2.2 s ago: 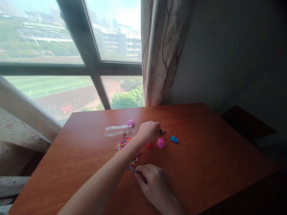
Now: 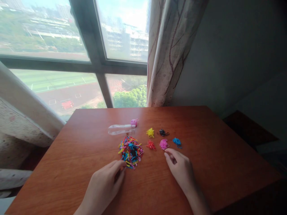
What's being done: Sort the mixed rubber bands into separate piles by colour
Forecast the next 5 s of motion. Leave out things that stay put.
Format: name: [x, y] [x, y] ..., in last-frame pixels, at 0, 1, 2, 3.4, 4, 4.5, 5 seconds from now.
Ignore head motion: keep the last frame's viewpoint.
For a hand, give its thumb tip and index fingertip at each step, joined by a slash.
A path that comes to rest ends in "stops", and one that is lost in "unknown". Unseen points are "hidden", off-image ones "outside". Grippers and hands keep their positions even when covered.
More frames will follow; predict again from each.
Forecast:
blue rubber band: hidden [132, 170] [135, 173] [179, 146] hidden hidden hidden
pink rubber band: [133, 167] [133, 167] [133, 167] [135, 167] [135, 163] [137, 159] [160, 142]
left hand: [122, 170]/[127, 169] [127, 171]/[130, 173] [129, 174]/[134, 175] [129, 173]/[133, 175] [133, 166]/[132, 171] [133, 163]/[133, 167] [157, 146]/[158, 147]
right hand: [167, 154]/[165, 152] [143, 172]/[138, 173] [140, 176]/[137, 176] [182, 147]/[181, 149] [154, 163]/[151, 167] [151, 170]/[148, 173] [152, 170]/[150, 174]

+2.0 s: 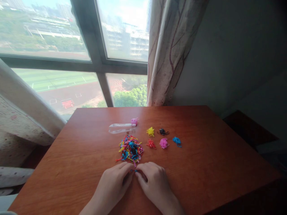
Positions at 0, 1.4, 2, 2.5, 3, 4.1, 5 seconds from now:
blue rubber band: [135, 171] [179, 145] hidden hidden hidden hidden hidden
pink rubber band: [135, 166] [135, 165] [135, 161] [137, 158] [160, 141] hidden hidden
left hand: [129, 172]/[134, 173] [129, 171]/[133, 173] [133, 165]/[133, 169] [133, 161]/[133, 165] [157, 145]/[158, 146] [126, 143]/[125, 142] [123, 160]/[125, 162]
right hand: [140, 174]/[137, 174] [182, 146]/[181, 148] [154, 162]/[151, 166] [151, 168]/[148, 172] [152, 168]/[150, 173] [152, 169]/[148, 171] [151, 168]/[148, 172]

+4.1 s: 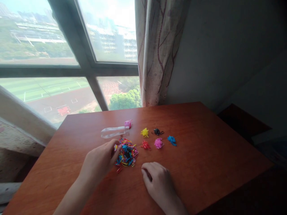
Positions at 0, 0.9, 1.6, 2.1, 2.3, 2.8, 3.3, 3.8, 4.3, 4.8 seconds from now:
red rubber band: hidden hidden hidden hidden [124, 170] [124, 170] [122, 170] [125, 172] [134, 165] [146, 144]
left hand: [119, 147]/[119, 147] [117, 165]/[119, 167] [123, 169]/[126, 171] [118, 169]/[122, 170] [118, 169]/[121, 170] [118, 170]/[120, 172] stops
right hand: [147, 171]/[143, 174] [146, 170]/[143, 175] [139, 174]/[135, 177] [133, 179]/[131, 184] [134, 177]/[129, 178] [131, 174]/[125, 170] [127, 172]/[124, 176] [128, 173]/[125, 176] [137, 167]/[135, 169] [148, 145]/[147, 147]

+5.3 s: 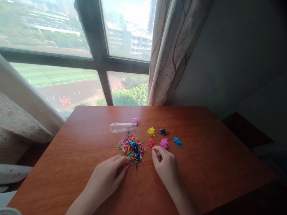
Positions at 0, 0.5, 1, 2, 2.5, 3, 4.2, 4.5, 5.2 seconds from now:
black rubber band: [137, 167] [137, 167] [137, 167] [137, 168] [135, 167] [138, 168] [165, 132] hidden hidden
red rubber band: hidden hidden hidden [142, 145] [152, 140] hidden hidden hidden hidden
left hand: [125, 166]/[127, 170] [125, 167]/[127, 170] [126, 167]/[126, 170] [138, 153]/[140, 154] [150, 140]/[151, 141] [134, 150]/[135, 149] [124, 168]/[128, 169] [123, 165]/[126, 165] [125, 161]/[127, 160]
right hand: [155, 152]/[151, 152] [139, 173]/[139, 174] [141, 171]/[140, 176] [142, 173]/[140, 177] [142, 173]/[139, 177] [143, 172]/[141, 176] [168, 133]/[166, 134] [158, 148]/[155, 150] [147, 165]/[143, 168]

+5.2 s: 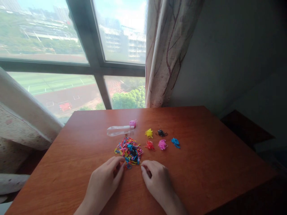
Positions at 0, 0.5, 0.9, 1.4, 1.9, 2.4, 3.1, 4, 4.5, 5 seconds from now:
yellow rubber band: [125, 161] [126, 157] [144, 135] [148, 127] [148, 129] hidden hidden hidden hidden hidden
left hand: [123, 165]/[125, 163] [124, 160]/[126, 158] [140, 137]/[142, 139] [146, 130]/[144, 128] [146, 132]/[144, 127] [147, 129]/[145, 124] [117, 160]/[119, 159] [123, 169]/[127, 171] [123, 169]/[128, 170] [125, 170]/[131, 171]
right hand: [145, 168]/[142, 171] [145, 168]/[141, 171] [145, 168]/[141, 171] [145, 169]/[141, 171] [145, 169]/[141, 171] [145, 169]/[141, 171] [145, 166]/[141, 161] [142, 168]/[136, 166] stops

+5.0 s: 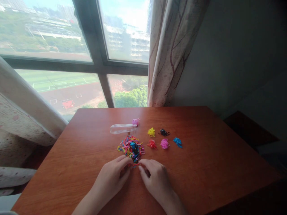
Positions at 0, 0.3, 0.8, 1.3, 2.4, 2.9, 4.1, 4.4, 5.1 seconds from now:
red rubber band: [135, 165] [135, 164] [137, 155] [153, 138] hidden hidden hidden hidden hidden
blue rubber band: hidden hidden hidden hidden [133, 164] [132, 164] [137, 163] [141, 162] [177, 145]
left hand: [128, 167]/[134, 168] [128, 167]/[133, 169] [133, 158]/[136, 158] [150, 140]/[151, 142] [123, 164]/[127, 165] [126, 168]/[128, 171] stops
right hand: [142, 168]/[138, 165] [142, 167]/[139, 167] [143, 167]/[139, 168] [142, 168]/[139, 169] [141, 169]/[138, 170] [138, 168]/[135, 171] [141, 165]/[139, 167] [145, 163]/[142, 165] [179, 148]/[178, 149]

